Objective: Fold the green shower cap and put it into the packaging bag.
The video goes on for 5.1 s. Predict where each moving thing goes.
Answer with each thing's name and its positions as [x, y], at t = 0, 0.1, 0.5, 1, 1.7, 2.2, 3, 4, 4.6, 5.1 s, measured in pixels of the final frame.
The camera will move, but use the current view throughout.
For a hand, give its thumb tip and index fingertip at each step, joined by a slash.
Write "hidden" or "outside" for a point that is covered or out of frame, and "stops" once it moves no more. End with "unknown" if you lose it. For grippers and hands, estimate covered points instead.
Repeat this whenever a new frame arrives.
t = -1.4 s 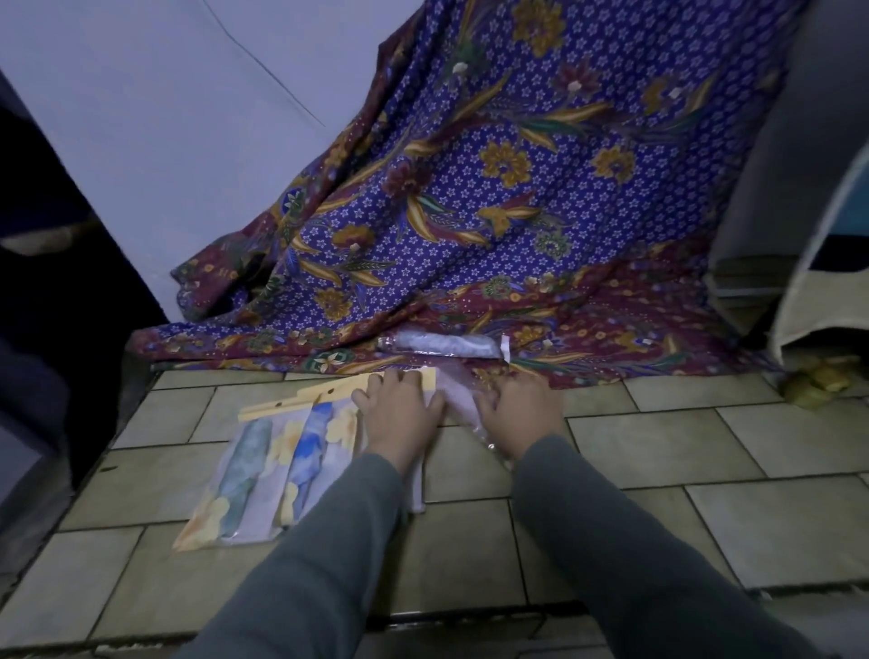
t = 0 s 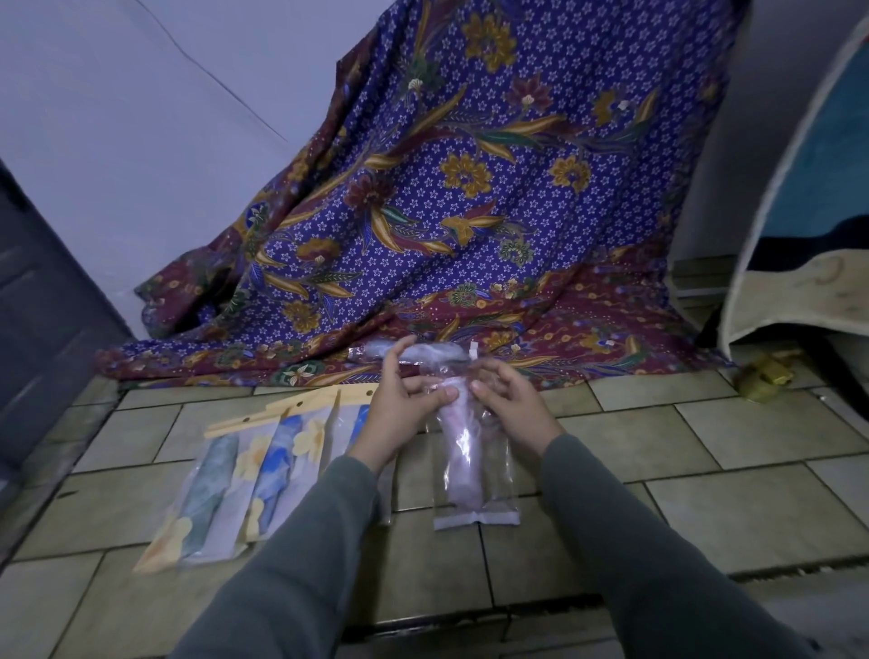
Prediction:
pink shower cap in clear bag: [464, 451] [462, 453] [457, 461] [461, 456] [457, 427] [408, 462] stops
pale blue shower cap in clear bag: [421, 352] [421, 352] [421, 352] [421, 352] [421, 352] [421, 352] [401, 351] [445, 343] [444, 391] [428, 394]
left hand: [454, 395]/[429, 351] [453, 399]/[446, 373] [444, 410]/[444, 401] [445, 405]/[443, 387] [410, 421]/[381, 392] [391, 456]/[340, 423] [383, 362]/[350, 357] [418, 320]/[408, 291] [429, 325]/[401, 286] [411, 327]/[428, 321]
right hand: [470, 386]/[466, 374] [471, 390]/[466, 379] [469, 400]/[468, 396] [457, 392]/[461, 373] [468, 432]/[486, 426] [417, 466]/[444, 428] [416, 347]/[407, 338] [431, 312]/[425, 293] [445, 318]/[438, 314] [463, 325]/[448, 320]

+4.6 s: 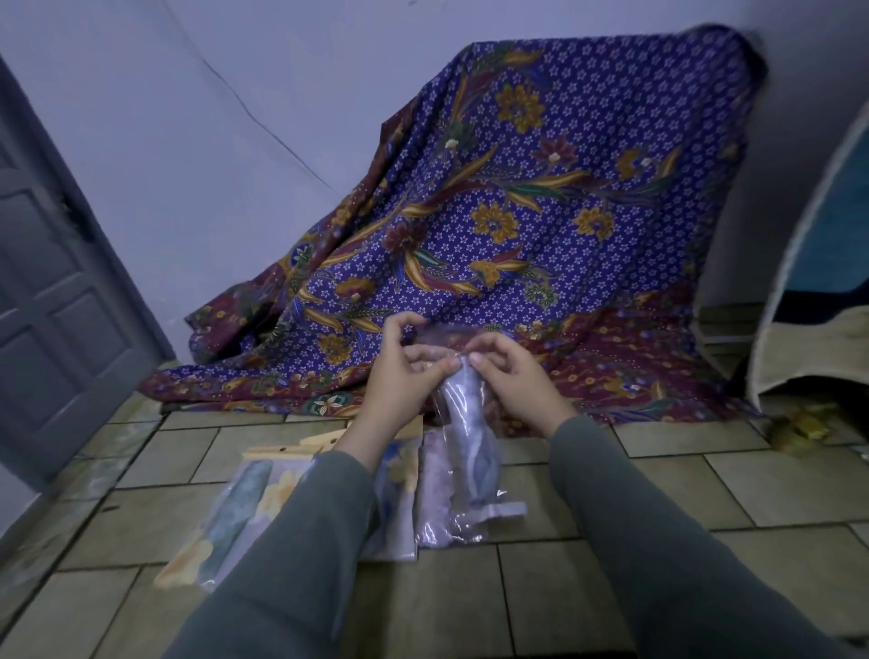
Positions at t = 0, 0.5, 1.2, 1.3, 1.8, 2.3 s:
pale blue shower cap in clear bag: [470, 428] [454, 431] [480, 395] [484, 425] [512, 490] [474, 468]
left hand: [458, 364]/[433, 326] [442, 365]/[458, 361] [462, 410]/[459, 391] [467, 443]/[479, 419] [484, 511]/[436, 440] [371, 467]/[339, 436]
right hand: [473, 357]/[466, 353] [490, 365]/[476, 360] [504, 359]/[493, 398] [493, 411]/[496, 422] [526, 491]/[527, 490] [451, 478]/[466, 447]

